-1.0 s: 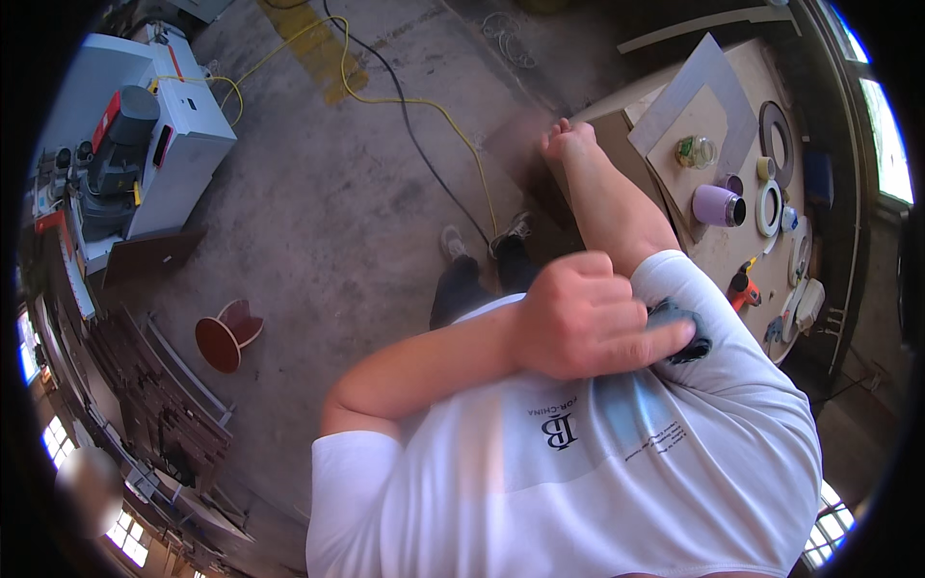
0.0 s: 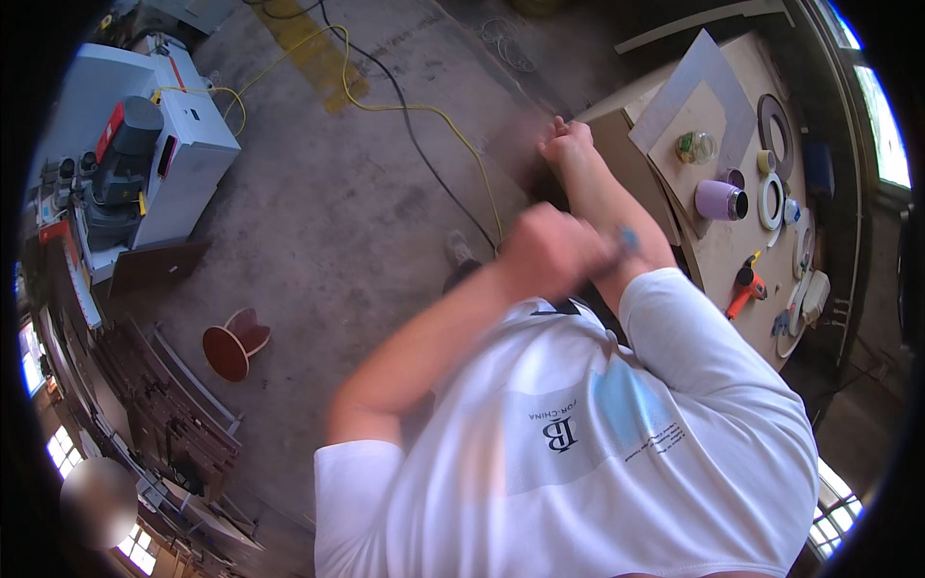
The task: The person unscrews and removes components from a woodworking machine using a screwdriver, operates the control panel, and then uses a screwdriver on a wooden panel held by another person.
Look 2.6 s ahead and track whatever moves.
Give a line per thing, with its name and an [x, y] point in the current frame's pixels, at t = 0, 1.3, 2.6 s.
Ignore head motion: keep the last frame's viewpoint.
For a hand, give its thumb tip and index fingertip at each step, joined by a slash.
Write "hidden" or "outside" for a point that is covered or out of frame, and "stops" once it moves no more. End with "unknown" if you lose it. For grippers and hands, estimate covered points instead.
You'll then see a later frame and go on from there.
dark blue cloth rag: [624, 241] [597, 193] [489, 152]
left hand: [588, 257]/[604, 245] [590, 195]/[598, 181] [487, 158]/[483, 153]
right hand: [569, 129]/[562, 120] [573, 132]/[575, 120] [591, 120]/[586, 113]

